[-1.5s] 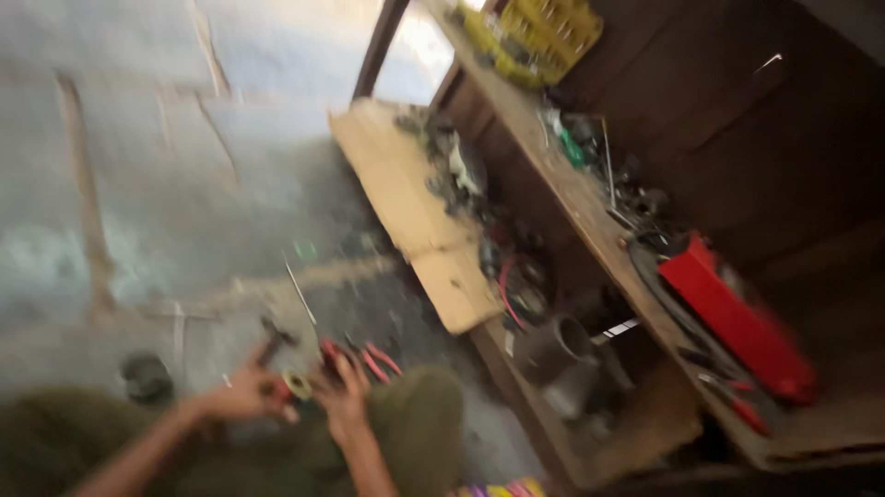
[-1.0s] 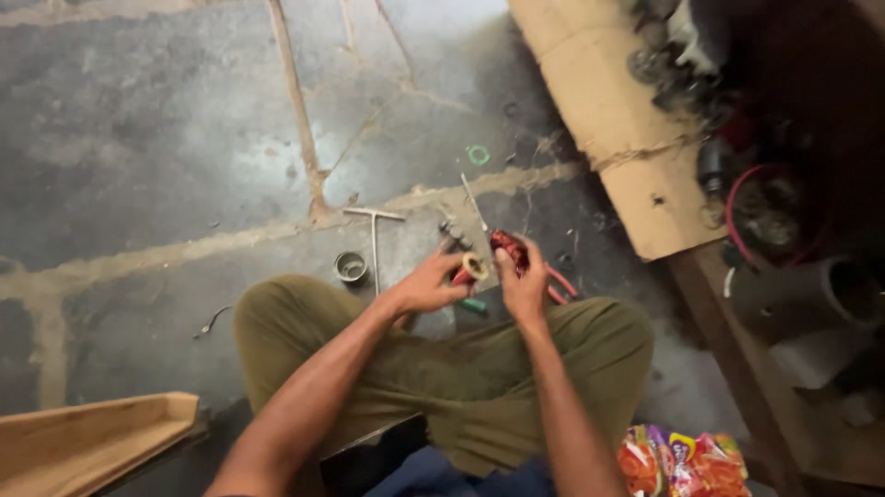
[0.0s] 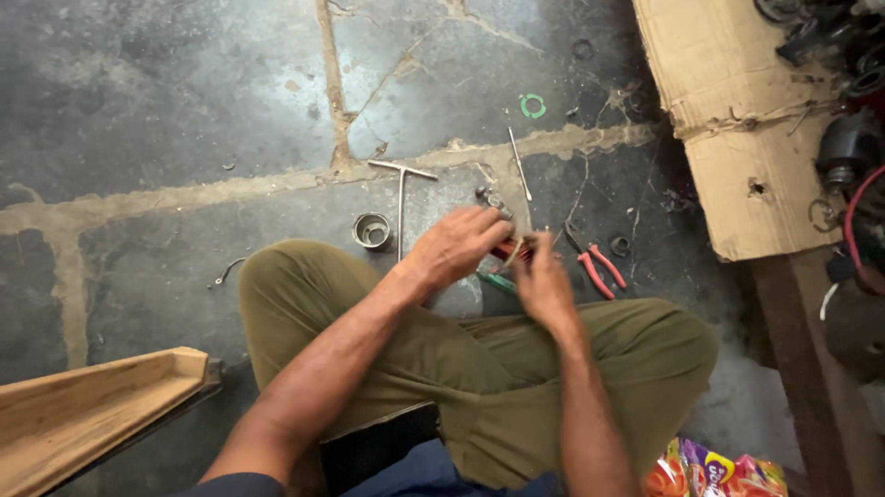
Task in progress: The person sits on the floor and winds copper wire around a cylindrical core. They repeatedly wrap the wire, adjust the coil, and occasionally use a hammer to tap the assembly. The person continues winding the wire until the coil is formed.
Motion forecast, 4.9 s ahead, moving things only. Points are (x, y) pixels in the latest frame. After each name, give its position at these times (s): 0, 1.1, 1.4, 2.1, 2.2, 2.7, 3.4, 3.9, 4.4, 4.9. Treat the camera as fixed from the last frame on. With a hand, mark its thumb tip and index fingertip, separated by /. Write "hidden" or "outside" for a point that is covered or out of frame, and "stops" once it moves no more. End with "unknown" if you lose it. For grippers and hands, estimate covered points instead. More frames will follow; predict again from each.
cream flanged bobbin wound with copper wire: (507, 250) (517, 259) (520, 262) (516, 257) (503, 256) (493, 251) (520, 234) (529, 252) (553, 235) (511, 244)
tangled bundle of copper wire: (528, 251) (496, 260) (530, 236) (531, 227) (518, 229) (477, 268) (490, 248) (493, 251) (494, 250) (470, 228)
left hand: (492, 247)/(511, 228) (473, 237)/(474, 224) (505, 257)/(506, 250) (495, 248)/(506, 237) (493, 249)/(503, 236) (486, 232)/(479, 205) (497, 232)/(492, 218) (521, 270)/(506, 230) (515, 243)/(503, 223) (461, 200)/(468, 199)
right hand: (510, 256)/(530, 237) (531, 261)/(514, 250) (536, 245)/(546, 233) (551, 235)/(549, 217) (527, 235)/(532, 222) (499, 259)/(485, 258) (517, 256)/(519, 223) (520, 250)/(525, 226) (579, 229)/(562, 222) (527, 230)/(513, 230)

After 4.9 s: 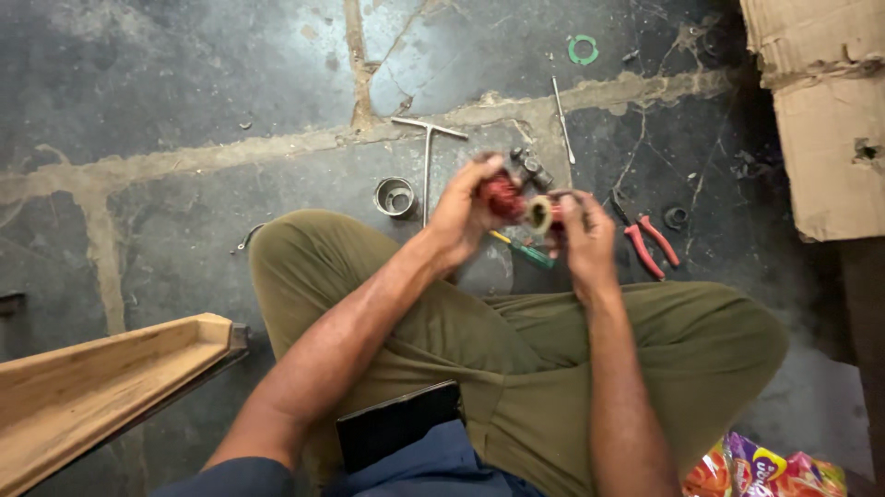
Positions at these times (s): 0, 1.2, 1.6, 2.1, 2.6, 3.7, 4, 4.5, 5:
cream flanged bobbin wound with copper wire: (549, 214) (566, 259) (585, 250) (566, 221) (589, 237) (549, 245) (544, 234) (533, 252) (519, 257)
tangled bundle of copper wire: (502, 196) (537, 253) (543, 268) (515, 172) (536, 286) (522, 187) (500, 161) (501, 176) (496, 176)
left hand: (493, 165)/(501, 162) (511, 256)/(527, 231) (549, 313)/(549, 262) (518, 197)/(492, 165) (527, 301)/(528, 274) (531, 183)/(541, 177) (522, 170)/(509, 132) (521, 175)/(531, 149) (513, 168)/(522, 151)
right hand: (568, 199)/(552, 199) (577, 228)/(566, 225) (617, 204)/(565, 237) (572, 206)/(581, 207) (626, 214)/(603, 220) (561, 214)/(559, 224) (552, 218)/(553, 219) (540, 236)/(538, 231) (525, 242)/(529, 236)

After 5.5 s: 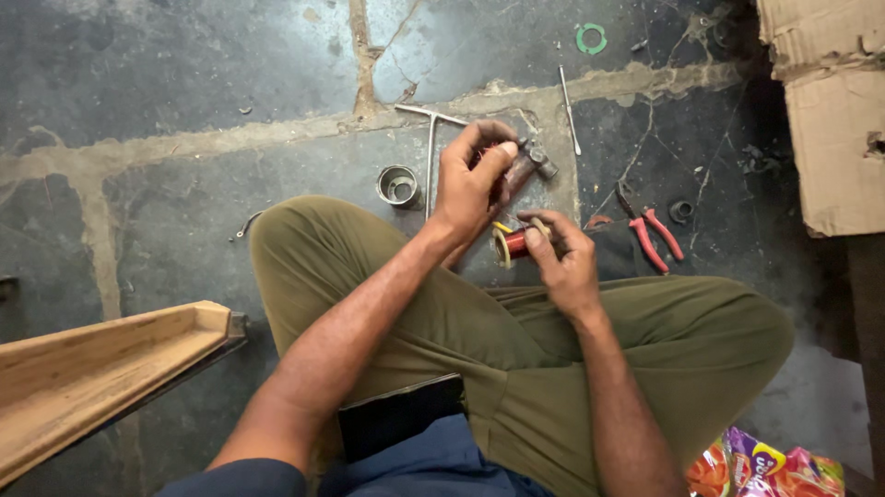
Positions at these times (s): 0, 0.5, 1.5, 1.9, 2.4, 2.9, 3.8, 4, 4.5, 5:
cream flanged bobbin wound with copper wire: (519, 243) (525, 232) (504, 248) (517, 234) (511, 243) (563, 223) (587, 221) (532, 236) (581, 209) (552, 231)
tangled bundle of copper wire: (491, 163) (484, 174) (484, 170) (485, 167) (490, 168) (507, 181) (519, 162) (517, 163) (543, 201) (522, 179)
left hand: (508, 148)/(511, 141) (493, 133)/(508, 120) (464, 116)/(501, 150) (472, 122)/(499, 120) (476, 124)/(510, 136) (526, 154)/(527, 151) (531, 155)/(516, 132) (526, 156)/(502, 136) (538, 173)/(551, 173) (545, 185)/(529, 158)
right hand: (529, 231)/(522, 219) (550, 224)/(533, 217) (524, 238)/(509, 237) (541, 229)/(519, 226) (534, 240)/(518, 227) (578, 217)/(571, 194) (616, 206)/(608, 207) (544, 227)/(551, 225) (598, 196)/(586, 198) (576, 217)/(544, 216)

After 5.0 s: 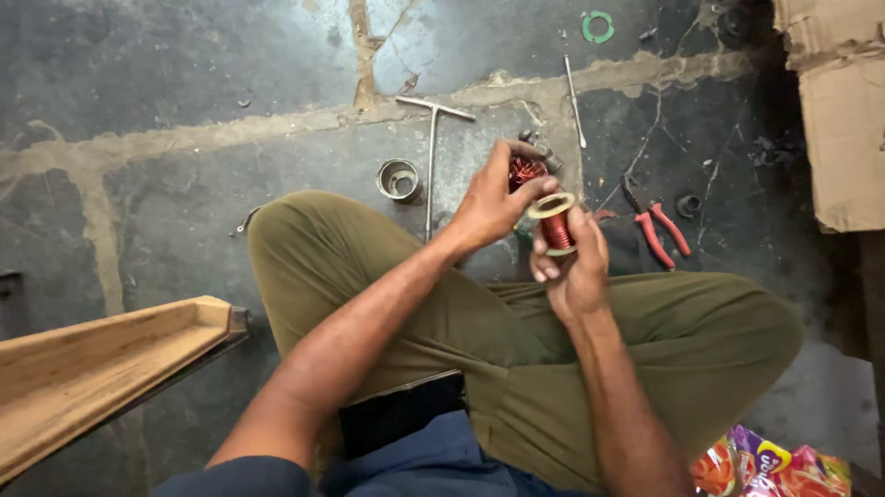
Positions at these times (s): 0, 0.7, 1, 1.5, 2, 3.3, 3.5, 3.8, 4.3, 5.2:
cream flanged bobbin wound with copper wire: (556, 226) (550, 227) (549, 211) (562, 192) (574, 189) (565, 269) (549, 199) (557, 214) (548, 195) (579, 257)
tangled bundle of copper wire: (526, 173) (540, 191) (582, 180) (613, 177) (618, 197) (576, 209) (518, 251) (591, 218) (527, 233) (591, 229)
left hand: (549, 179)/(533, 151) (556, 193)/(548, 166) (568, 220)/(556, 144) (568, 223)/(564, 176) (565, 216)/(563, 157) (569, 265)/(561, 235) (537, 186)/(533, 166) (554, 202)/(537, 179) (532, 177)/(528, 161) (565, 246)/(568, 228)
right hand: (581, 212)/(548, 211) (525, 226)/(571, 187) (585, 199)/(579, 176) (612, 200)/(609, 176) (629, 205)/(626, 178) (574, 211)/(574, 195) (545, 239)/(527, 221) (623, 214)/(588, 202) (536, 240)/(536, 211) (573, 232)/(568, 210)

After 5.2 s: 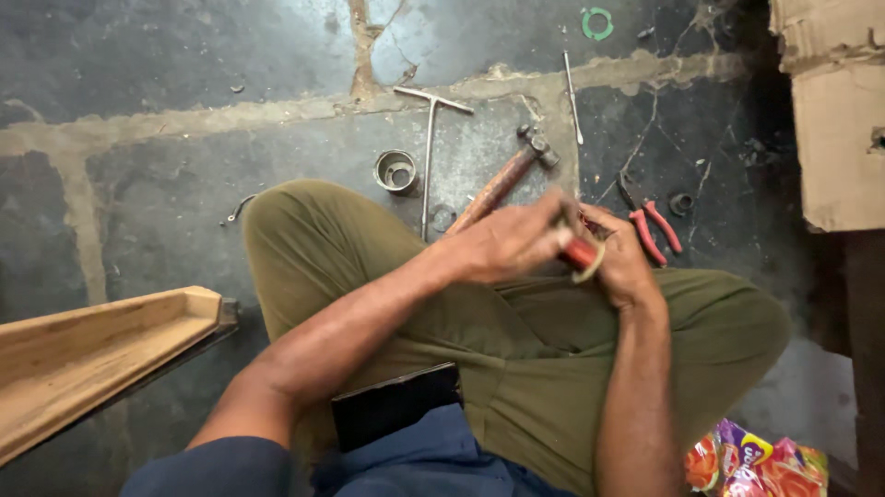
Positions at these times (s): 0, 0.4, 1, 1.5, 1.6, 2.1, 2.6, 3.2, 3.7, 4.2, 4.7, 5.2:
cream flanged bobbin wound with copper wire: (578, 251) (551, 210) (563, 222) (562, 235) (565, 229) (587, 233) (578, 189) (524, 227) (569, 209) (559, 233) (490, 244) (587, 207)
tangled bundle of copper wire: (586, 225) (527, 243) (605, 199) (583, 196) (578, 196) (556, 193) (545, 214) (512, 166) (541, 218) (512, 190) (470, 129) (546, 214)
left hand: (565, 240)/(566, 223) (548, 191)/(540, 168) (559, 220)/(562, 191) (569, 270)/(578, 210) (576, 262)/(583, 197) (568, 200)/(565, 163) (557, 185)/(540, 184) (511, 132)/(486, 134) (539, 174)/(527, 189) (516, 151)/(494, 156) (449, 89)/(460, 118) (546, 171)/(532, 182)
right hand: (569, 227)/(564, 205) (534, 258)/(531, 229) (602, 213)/(620, 182) (577, 218)/(566, 202) (581, 215)/(561, 209) (616, 202)/(562, 210) (577, 213)/(596, 188) (523, 247)/(534, 210) (564, 225)/(579, 192) (548, 247)/(572, 221) (502, 267)/(501, 226) (578, 218)/(596, 185)

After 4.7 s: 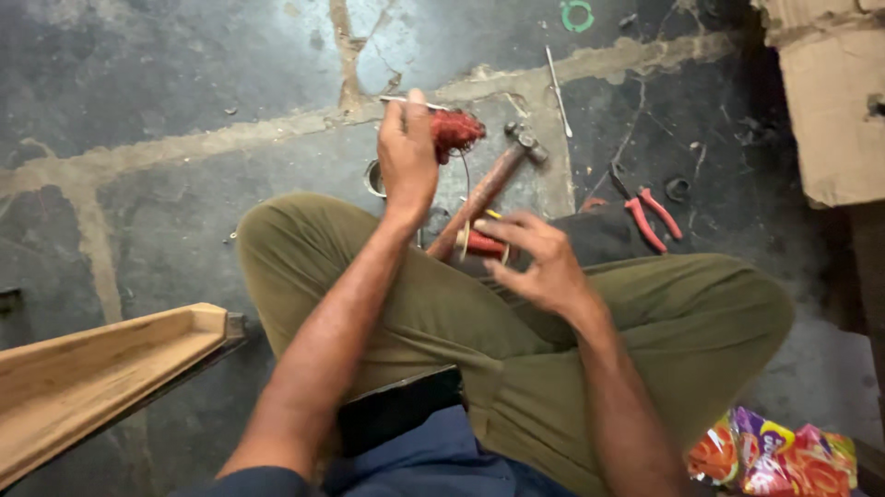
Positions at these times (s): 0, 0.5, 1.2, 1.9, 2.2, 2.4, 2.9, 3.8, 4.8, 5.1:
cream flanged bobbin wound with copper wire: (483, 243) (578, 199) (569, 197) (562, 213) (538, 220) (569, 220) (558, 204) (574, 193) (551, 227) (540, 220)
tangled bundle of copper wire: (454, 131) (535, 209) (532, 209) (529, 197) (516, 186) (533, 195) (517, 194) (534, 207) (508, 173) (508, 167)
left hand: (428, 94)/(443, 121) (531, 167)/(519, 178) (527, 163)/(519, 174) (515, 152)/(500, 168) (512, 152)/(506, 152) (535, 219)/(549, 165) (516, 219)/(533, 161) (535, 237)/(528, 187) (535, 194)/(507, 152) (534, 189)/(509, 146)
right hand: (496, 265)/(492, 225) (570, 211)/(585, 177) (558, 211)/(576, 176) (548, 221)/(559, 184) (532, 235)/(547, 203) (557, 226)/(568, 195) (552, 221)/(567, 179) (567, 213)/(590, 168) (557, 249)/(565, 213) (528, 242)/(561, 207)

